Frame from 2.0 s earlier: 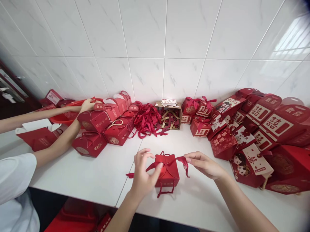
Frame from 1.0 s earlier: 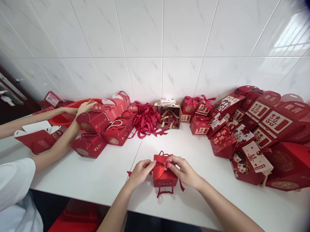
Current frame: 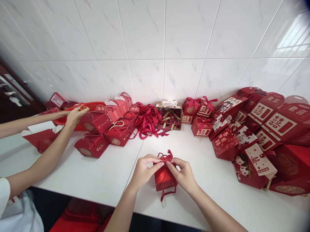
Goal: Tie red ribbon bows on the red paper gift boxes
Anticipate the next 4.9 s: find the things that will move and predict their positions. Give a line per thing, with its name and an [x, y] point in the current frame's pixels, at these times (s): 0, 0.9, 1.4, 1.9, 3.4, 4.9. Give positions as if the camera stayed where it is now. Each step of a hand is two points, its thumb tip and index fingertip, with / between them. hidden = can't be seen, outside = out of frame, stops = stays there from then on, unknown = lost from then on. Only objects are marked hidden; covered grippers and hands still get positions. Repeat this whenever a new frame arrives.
small red gift box with cord handle: [165, 177] [165, 178] [164, 179] [166, 186] [165, 184] [169, 183]
red satin ribbon: [166, 159] [165, 163] [167, 164] [168, 172] [168, 179] [173, 175]
left hand: [163, 164]/[164, 165] [162, 163]/[162, 165] [164, 168]/[166, 169] [162, 171]/[166, 171] [162, 178]/[162, 176] [170, 174]/[158, 176]
right hand: [167, 162]/[168, 169] [166, 164]/[164, 170] [171, 164]/[167, 170] [176, 172]/[173, 167] [174, 184]/[162, 184] [178, 168]/[180, 167]

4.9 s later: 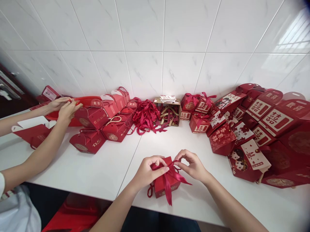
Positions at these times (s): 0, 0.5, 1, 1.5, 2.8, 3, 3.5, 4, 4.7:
small red gift box with cord handle: [166, 178] [167, 178] [169, 177] [178, 150] [187, 120] stops
red satin ribbon: [170, 170] [172, 170] [174, 168] [179, 142] [188, 115] stops
small red gift box with cord handle: [88, 141] [88, 141] [88, 141] [88, 141] [88, 141] [88, 141] [88, 141] [88, 141] [96, 157]
left hand: [167, 168]/[155, 171] [168, 168]/[155, 170] [169, 167]/[158, 166] [170, 134]/[168, 129] [177, 138]/[178, 138] [187, 132]/[188, 129] [185, 132]/[188, 127] [143, 139]/[142, 130] [101, 164]/[94, 155]
right hand: [176, 163]/[177, 162] [177, 159]/[183, 157] [180, 155]/[189, 157] [187, 157]/[180, 146] [198, 127]/[197, 127] [199, 126]/[199, 125] [194, 126]/[195, 123] [195, 129]/[197, 126] [196, 132]/[197, 131]

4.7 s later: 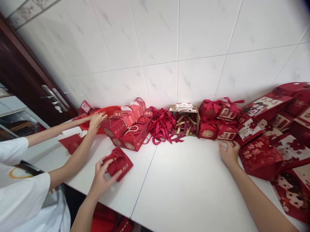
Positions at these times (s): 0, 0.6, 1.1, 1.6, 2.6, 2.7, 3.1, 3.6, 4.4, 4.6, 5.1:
small red gift box with cord handle: [118, 164] [182, 170] [182, 171] [182, 170] [186, 173] [187, 173] [183, 171] [187, 180] [189, 180] [188, 176] [188, 176]
red satin ribbon: hidden hidden hidden [250, 165] [217, 172] [218, 176] [222, 162] [192, 175] [191, 174] [189, 169] [189, 167]
left hand: [121, 173]/[116, 162] [173, 184]/[192, 183] [176, 182]/[178, 167] [179, 172]/[184, 163] [181, 157]/[186, 161] [182, 156]/[186, 159] [176, 164]/[176, 162] [175, 166]/[173, 163] [175, 162]/[175, 171] [155, 163]/[153, 166] [163, 163]/[162, 165]
right hand: [220, 143]/[222, 142] [191, 141]/[191, 138] [201, 121]/[194, 122] [242, 144]/[239, 158] [189, 156]/[185, 154] [187, 159]/[185, 159] [263, 147]/[255, 153] [181, 163]/[188, 170] [181, 162]/[180, 165] [218, 130]/[214, 129] [208, 157]/[208, 160]

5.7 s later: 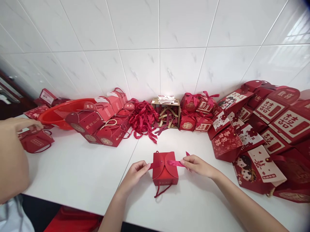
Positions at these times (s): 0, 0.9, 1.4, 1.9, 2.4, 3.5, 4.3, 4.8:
red satin ribbon: [169, 163] [165, 162] [161, 162] [161, 163] [160, 162] [167, 159] [161, 150] [163, 151]
left hand: [151, 164]/[144, 173] [135, 167]/[129, 169] [147, 173]/[148, 165] [119, 170]/[123, 172] [113, 150]/[116, 148] [162, 130]/[163, 141] [160, 141]/[161, 151] [158, 161]/[166, 153]
right hand: [181, 161]/[189, 170] [193, 153]/[194, 156] [182, 160]/[179, 162] [195, 158]/[197, 159] [208, 148]/[211, 145] [180, 130]/[178, 130] [177, 146]/[165, 147] [179, 150]/[168, 148]

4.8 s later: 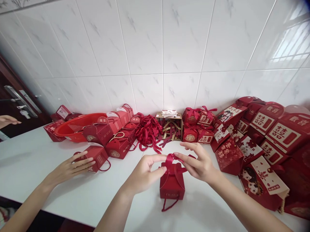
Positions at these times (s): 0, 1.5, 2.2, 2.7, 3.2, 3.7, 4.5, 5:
red satin ribbon: [170, 160] [172, 174] [174, 174] [175, 170] [170, 173] [164, 177] [173, 167] [172, 168]
left hand: [167, 167]/[174, 160] [165, 172]/[163, 169] [167, 175]/[163, 168] [172, 165]/[169, 155] [165, 172]/[160, 178] [158, 175]/[154, 190] [172, 151]/[174, 153] [168, 171]/[168, 172]
right hand: [184, 158]/[175, 155] [179, 172]/[184, 174] [189, 170]/[194, 181] [178, 172]/[175, 172] [174, 173]/[173, 178] [175, 173]/[171, 175] [172, 171]/[172, 182] [172, 170]/[173, 173]

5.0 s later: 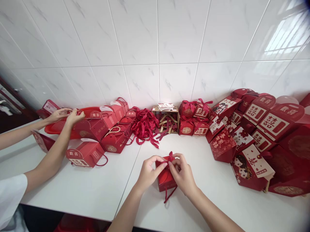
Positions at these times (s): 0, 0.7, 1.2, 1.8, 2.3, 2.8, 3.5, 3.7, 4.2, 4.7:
small red gift box with cord handle: [166, 175] [163, 170] [162, 170] [160, 176] [158, 177] [159, 179] [162, 180] [163, 180] [164, 180] [178, 181]
red satin ribbon: [169, 159] [167, 161] [168, 163] [166, 170] [165, 173] [162, 174] [164, 175] [164, 176] [164, 178] [169, 179]
left hand: [166, 162]/[165, 164] [161, 165]/[163, 169] [164, 166]/[166, 165] [161, 169]/[164, 171] [161, 170]/[164, 173] [155, 164]/[156, 167] [158, 163]/[164, 160] [158, 170]/[163, 173] [158, 175]/[161, 174] [164, 180]/[163, 177]
right hand: [169, 162]/[171, 164] [170, 166]/[167, 168] [169, 165]/[165, 167] [173, 166]/[168, 165] [170, 171]/[161, 164] [170, 179]/[160, 183] [170, 181]/[158, 183] [170, 181]/[159, 183] [171, 181]/[159, 185] [177, 180]/[165, 186]

